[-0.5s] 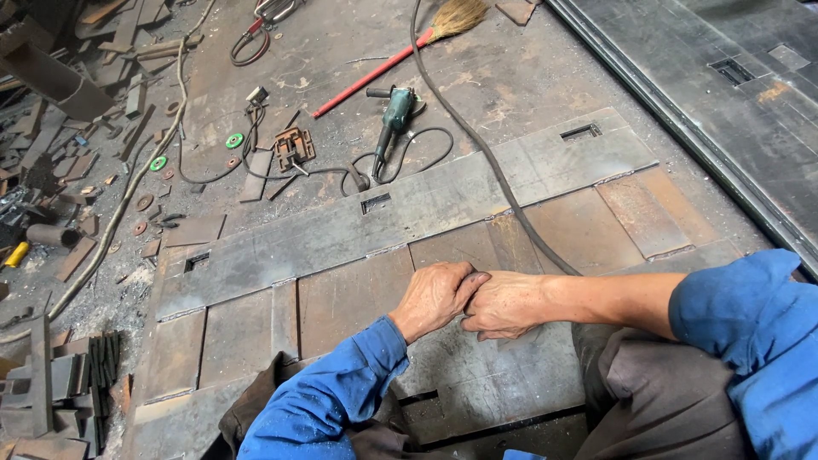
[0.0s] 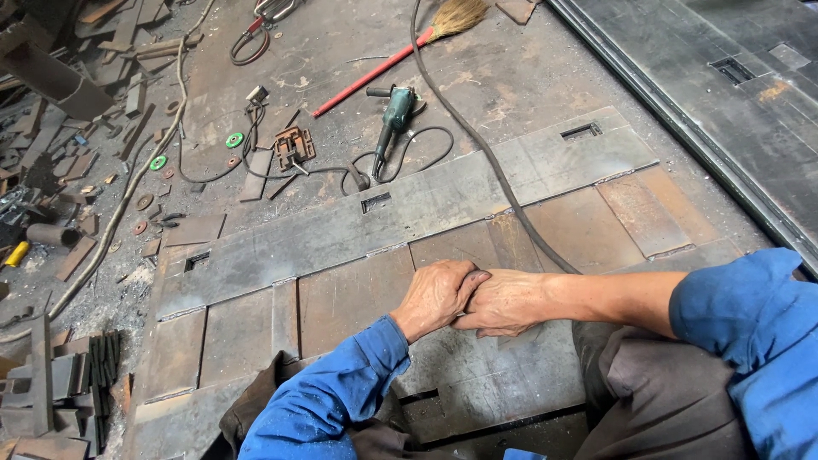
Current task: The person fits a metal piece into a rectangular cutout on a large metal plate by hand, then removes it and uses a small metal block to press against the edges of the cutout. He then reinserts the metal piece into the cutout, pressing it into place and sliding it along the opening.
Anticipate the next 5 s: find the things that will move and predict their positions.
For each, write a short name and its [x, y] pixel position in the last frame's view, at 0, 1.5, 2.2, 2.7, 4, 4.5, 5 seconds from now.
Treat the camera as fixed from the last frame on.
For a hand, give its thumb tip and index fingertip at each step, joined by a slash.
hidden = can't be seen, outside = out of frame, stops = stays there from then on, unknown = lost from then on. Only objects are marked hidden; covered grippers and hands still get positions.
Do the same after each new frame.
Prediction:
rectangular steel tube: hidden [510, 334] [510, 334] [510, 334] [510, 334] [501, 311] [467, 317]
left hand: [485, 276]/[475, 278] [474, 272]/[467, 264] [475, 276]/[468, 264] [473, 277]/[465, 268] [474, 298]/[475, 270] [473, 319]/[473, 289] [461, 344]/[458, 314]
right hand: [484, 341]/[464, 325] [473, 323]/[483, 309] [475, 329]/[485, 313] [471, 329]/[483, 313] [533, 317]/[509, 268] [532, 329]/[534, 304] [481, 345]/[482, 311]

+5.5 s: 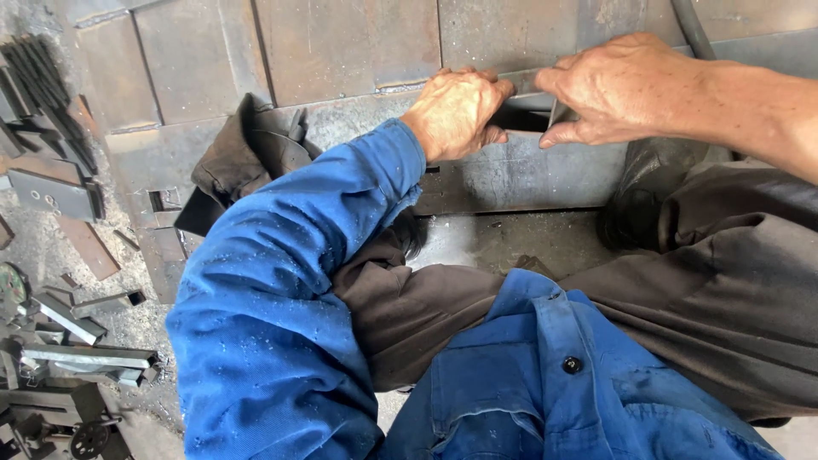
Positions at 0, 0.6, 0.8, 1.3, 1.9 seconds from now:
rectangular steel tube: [524, 112] [530, 120] [530, 132] [542, 117] [563, 157]
left hand: [499, 145]/[501, 95] [518, 148]/[506, 115] [516, 142]/[506, 121] [537, 110]/[515, 67] [537, 167]/[533, 95]
right hand: [550, 149]/[566, 92] [568, 131]/[539, 85] [575, 134]/[535, 87] [562, 155]/[609, 99] [584, 143]/[586, 88]

